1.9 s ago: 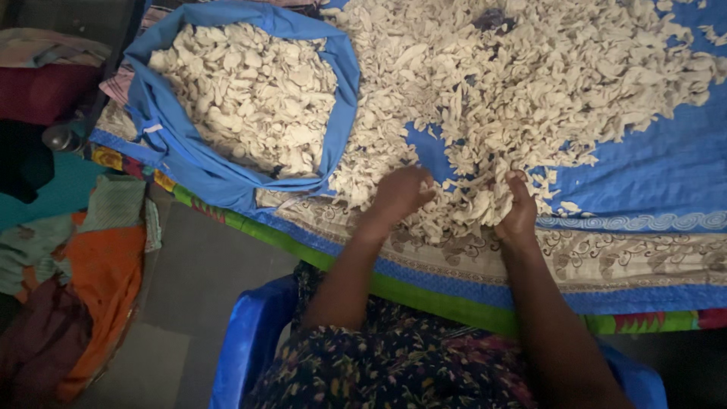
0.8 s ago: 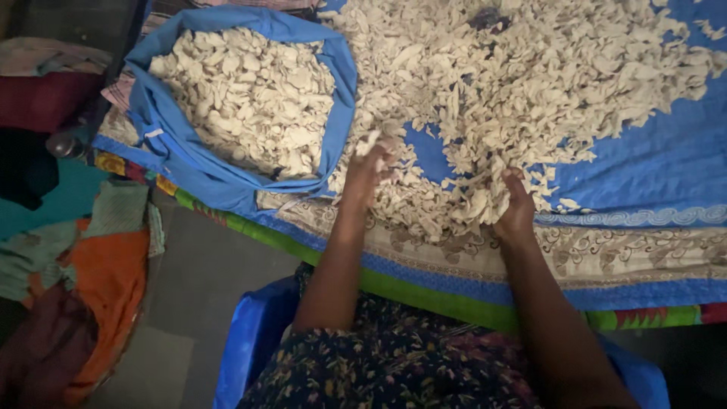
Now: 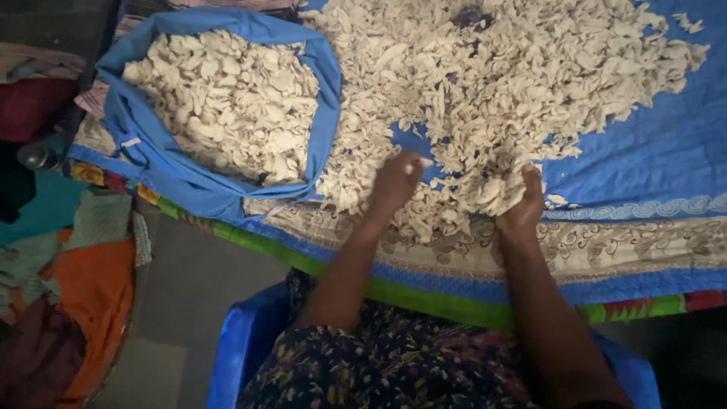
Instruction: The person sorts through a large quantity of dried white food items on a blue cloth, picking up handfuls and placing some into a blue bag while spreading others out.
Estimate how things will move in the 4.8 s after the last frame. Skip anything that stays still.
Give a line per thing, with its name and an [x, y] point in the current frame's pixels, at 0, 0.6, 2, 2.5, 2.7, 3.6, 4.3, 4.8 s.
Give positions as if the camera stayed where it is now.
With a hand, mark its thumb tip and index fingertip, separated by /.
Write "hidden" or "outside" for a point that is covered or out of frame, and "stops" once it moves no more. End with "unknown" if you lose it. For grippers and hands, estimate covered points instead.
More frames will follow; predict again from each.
handful of white pieces: [498, 193] [494, 196] [465, 200] [233, 109] hidden hidden hidden hidden
left hand: [419, 166]/[421, 165] [447, 179]/[443, 171] [473, 216]/[474, 175] [271, 128]/[244, 96] [251, 157]/[216, 149] [409, 192]/[405, 154] [411, 196]/[404, 154] [408, 191]/[404, 160]
right hand: [529, 168]/[520, 162] [523, 170]/[512, 166] [473, 193]/[459, 165] [481, 187]/[469, 173] [478, 187]/[467, 176] [577, 139]/[571, 145] [593, 68]/[568, 57] [516, 50]/[517, 45]

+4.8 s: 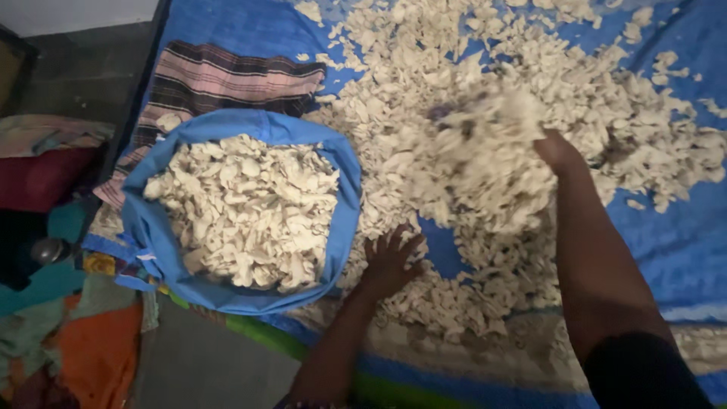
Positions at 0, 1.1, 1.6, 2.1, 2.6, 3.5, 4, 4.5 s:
small clump of white pieces: hidden hidden [517, 243] [475, 274] [471, 277] [468, 292] [456, 273] [472, 292]
large heap of white pieces: [511, 153] [524, 196] [513, 224] stops
left hand: [424, 270]/[420, 236] [409, 260]/[407, 250] [452, 296]/[448, 273] [474, 291]/[469, 259] [465, 294]/[461, 261] [461, 281]/[456, 257] [438, 270]/[437, 253] [464, 288]/[465, 278]
right hand: [534, 125]/[535, 117] [512, 237]/[537, 188] [522, 245]/[526, 228] [484, 284]/[485, 265] [484, 284]/[483, 279] [483, 300]/[477, 289] [486, 290]/[483, 279] [481, 289]/[479, 282]

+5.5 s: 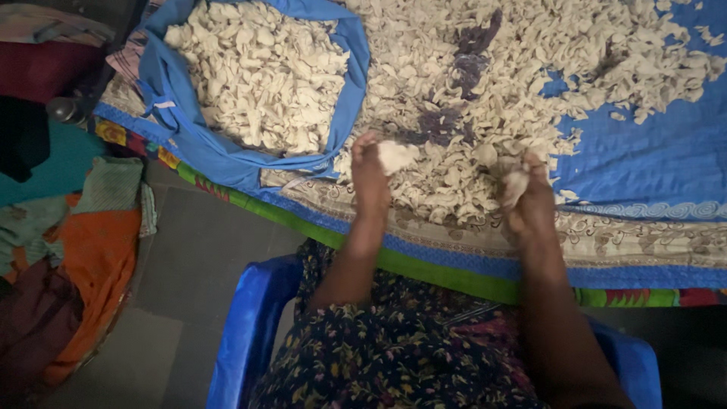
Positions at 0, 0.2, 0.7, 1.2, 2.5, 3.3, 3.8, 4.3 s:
small clump of white pieces: [515, 185] [445, 175] [455, 174] [531, 176] [458, 174] [452, 174] [537, 181] [512, 192]
left hand: [374, 140]/[377, 130] [422, 152]/[424, 142] [451, 167]/[450, 162] [364, 137]/[368, 131] [448, 170]/[447, 163] [425, 155]/[425, 148] [374, 137]/[379, 138] [429, 179]/[436, 165]
right hand: [525, 162]/[514, 153] [467, 178]/[462, 174] [459, 178]/[455, 180] [543, 154]/[537, 151] [463, 179]/[463, 170] [464, 178]/[470, 161] [565, 151]/[552, 149] [511, 168]/[520, 160]

